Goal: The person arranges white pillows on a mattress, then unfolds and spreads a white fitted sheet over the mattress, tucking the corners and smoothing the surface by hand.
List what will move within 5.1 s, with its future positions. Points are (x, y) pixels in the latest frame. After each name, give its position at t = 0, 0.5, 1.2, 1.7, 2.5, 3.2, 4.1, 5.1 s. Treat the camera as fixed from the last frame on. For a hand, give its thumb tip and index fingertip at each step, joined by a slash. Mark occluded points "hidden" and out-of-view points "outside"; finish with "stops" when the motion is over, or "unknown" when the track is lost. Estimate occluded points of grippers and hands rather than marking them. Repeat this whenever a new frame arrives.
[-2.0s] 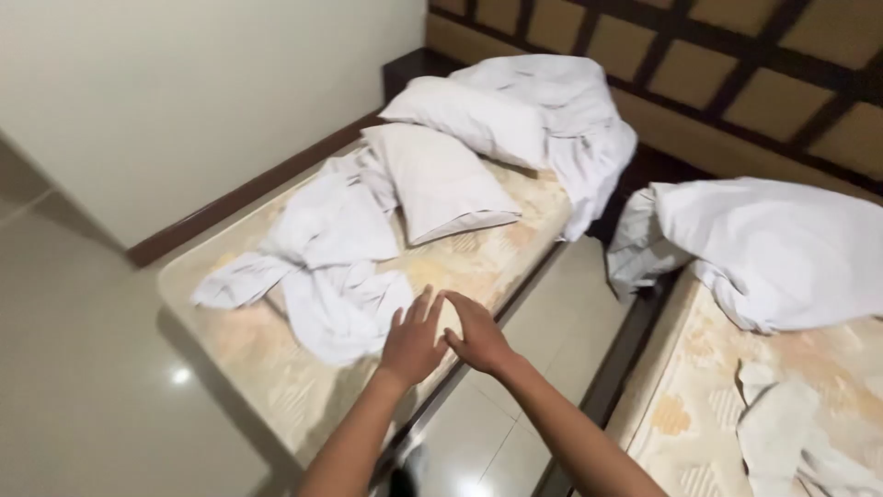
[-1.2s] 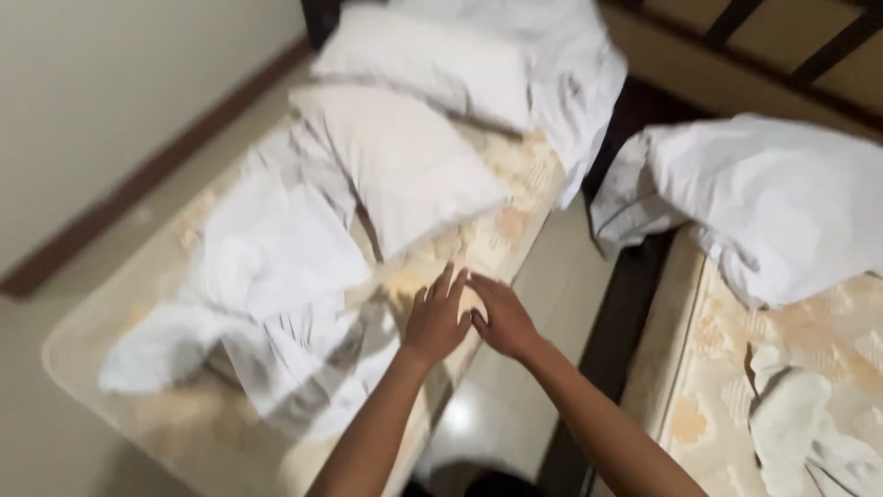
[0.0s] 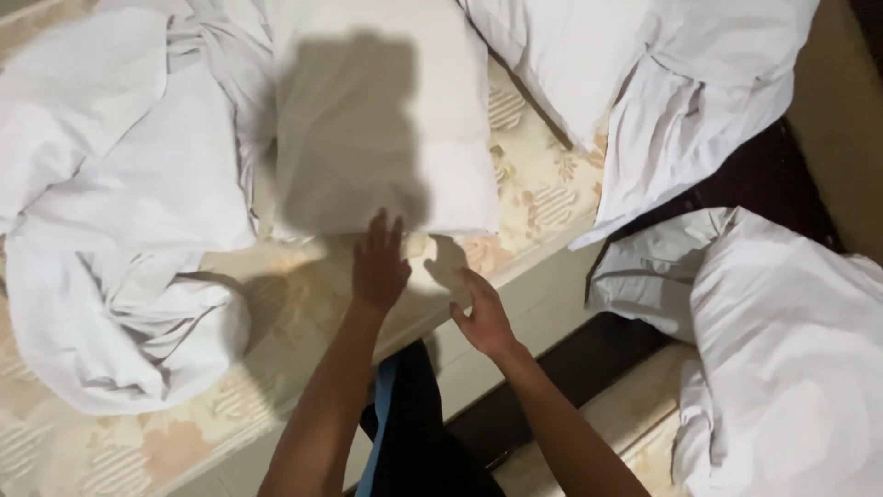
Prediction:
off-white pillow: (382, 108) (382, 108) (409, 108) (432, 185) (399, 176) (415, 185) (412, 192) (425, 186)
left hand: (406, 263)/(396, 217) (410, 203)/(419, 163) (407, 214)/(407, 195) (362, 298)/(362, 290) (392, 210)/(365, 213) (380, 233)/(372, 214) (412, 218)/(390, 156) (426, 223)/(406, 177)
right hand: (452, 305)/(457, 270) (464, 238)/(473, 199) (444, 223)/(444, 205) (403, 293)/(395, 279) (418, 208)/(399, 178) (425, 178)/(410, 178) (450, 201)/(447, 178) (446, 232)/(446, 177)

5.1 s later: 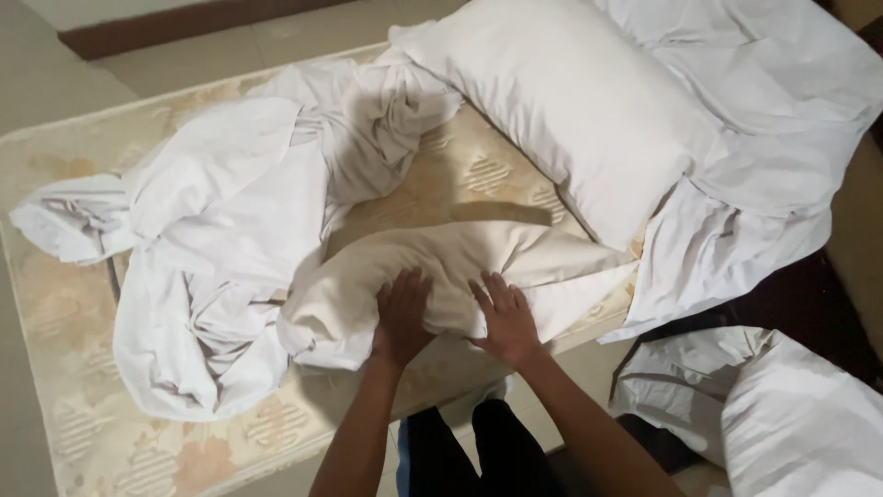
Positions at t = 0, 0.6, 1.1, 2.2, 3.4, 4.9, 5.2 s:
off-white pillow: (448, 290) (452, 295) (657, 407) outside outside hidden hidden
left hand: (447, 329)/(428, 278) (439, 306)/(449, 283) (647, 400)/(689, 397) outside outside (640, 229)/(626, 185) (654, 202)/(648, 160)
right hand: (469, 341)/(473, 280) (505, 316)/(495, 293) (707, 462)/(731, 433) outside outside (692, 235)/(703, 197) (704, 229)/(715, 197)

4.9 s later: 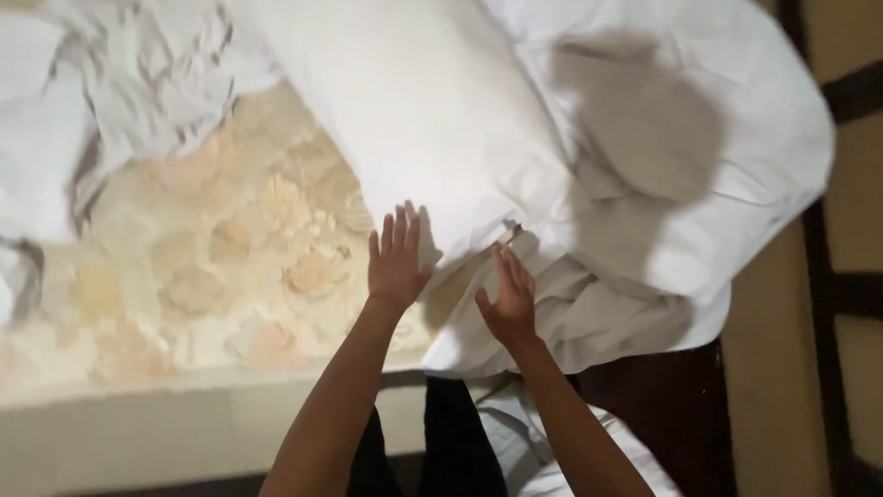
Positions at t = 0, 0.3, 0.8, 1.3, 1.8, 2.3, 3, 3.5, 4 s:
white pillow: (414, 110) (414, 110) (409, 143) (439, 207) (452, 227) (456, 232) (440, 228) (466, 237) (467, 262)
left hand: (427, 269)/(413, 212) (469, 239)/(451, 187) (444, 219)/(447, 211) (469, 339)/(473, 325) (476, 294)/(484, 275) (490, 289)/(492, 249) (494, 295)/(495, 256) (492, 289)/(494, 255) (481, 280)/(494, 239)
right hand: (479, 290)/(496, 246) (511, 285)/(528, 249) (520, 320)/(532, 285) (494, 342)/(509, 294) (527, 326)/(546, 299) (536, 289)/(563, 257) (539, 273)/(578, 248) (549, 279)/(553, 271) (503, 356)/(514, 340)

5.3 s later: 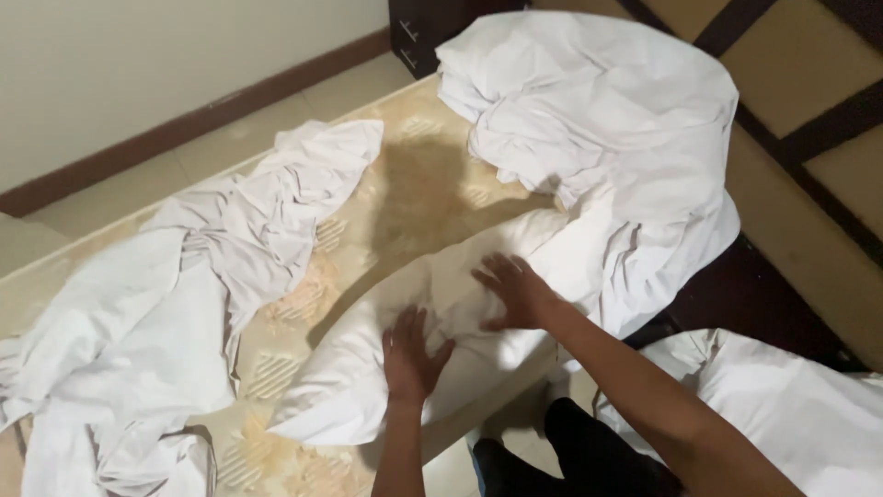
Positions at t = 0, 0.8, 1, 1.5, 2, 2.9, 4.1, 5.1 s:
white pillow: (441, 320) (470, 342) (465, 350) (477, 343) (485, 334) (515, 345) outside outside
left hand: (451, 344)/(421, 311) (459, 364)/(439, 328) (459, 368)/(439, 332) (436, 356)/(429, 323) (474, 364)/(447, 321) (474, 343)/(482, 328) outside outside
right hand: (482, 326)/(473, 266) (498, 353)/(488, 308) (501, 346)/(492, 303) (520, 343)/(517, 303) (532, 346)/(532, 299) (570, 343)/(557, 320) outside outside

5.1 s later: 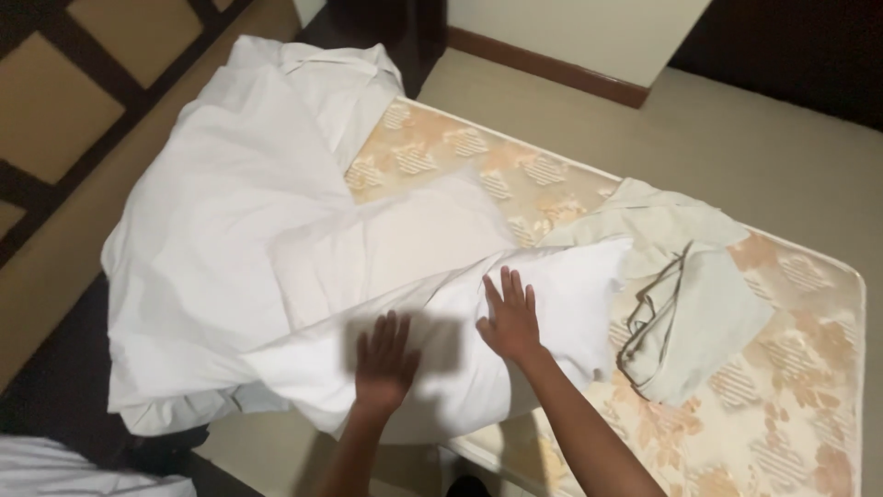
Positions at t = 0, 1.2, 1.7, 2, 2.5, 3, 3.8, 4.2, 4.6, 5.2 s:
white pillow: (448, 345) outside hidden hidden hidden hidden hidden hidden hidden hidden
left hand: (417, 353)/(404, 319) outside outside outside outside outside outside outside outside outside
right hand: (480, 325)/(486, 279) outside outside outside outside outside outside outside outside outside

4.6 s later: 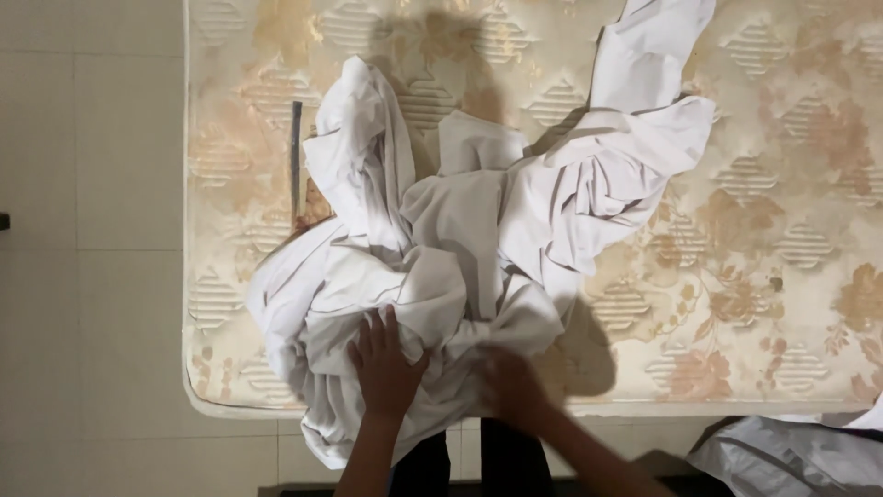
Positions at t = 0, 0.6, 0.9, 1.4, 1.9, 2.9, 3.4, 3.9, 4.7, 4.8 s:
crumpled white sheet: (441, 262) (410, 269) (392, 285) (340, 284) (389, 268) (615, 174) (575, 141) (578, 138) (694, 271) (733, 307)
left hand: (431, 350)/(385, 308) (423, 350)/(372, 306) (435, 359)/(369, 319) (427, 357)/(347, 339) (406, 350)/(373, 332) (573, 249)/(589, 213) (586, 202)/(578, 121) (553, 151)/(585, 113) (621, 324)/(660, 297) (657, 348)/(706, 315)
right hand: (478, 392)/(471, 371) (483, 311)/(476, 284) (443, 401)/(437, 375) (409, 337)/(360, 321) (428, 317)/(414, 315) (592, 295)/(616, 232) (583, 199)/(600, 125) (575, 177)/(602, 124) (667, 349)/(681, 309) (711, 386)/(727, 335)

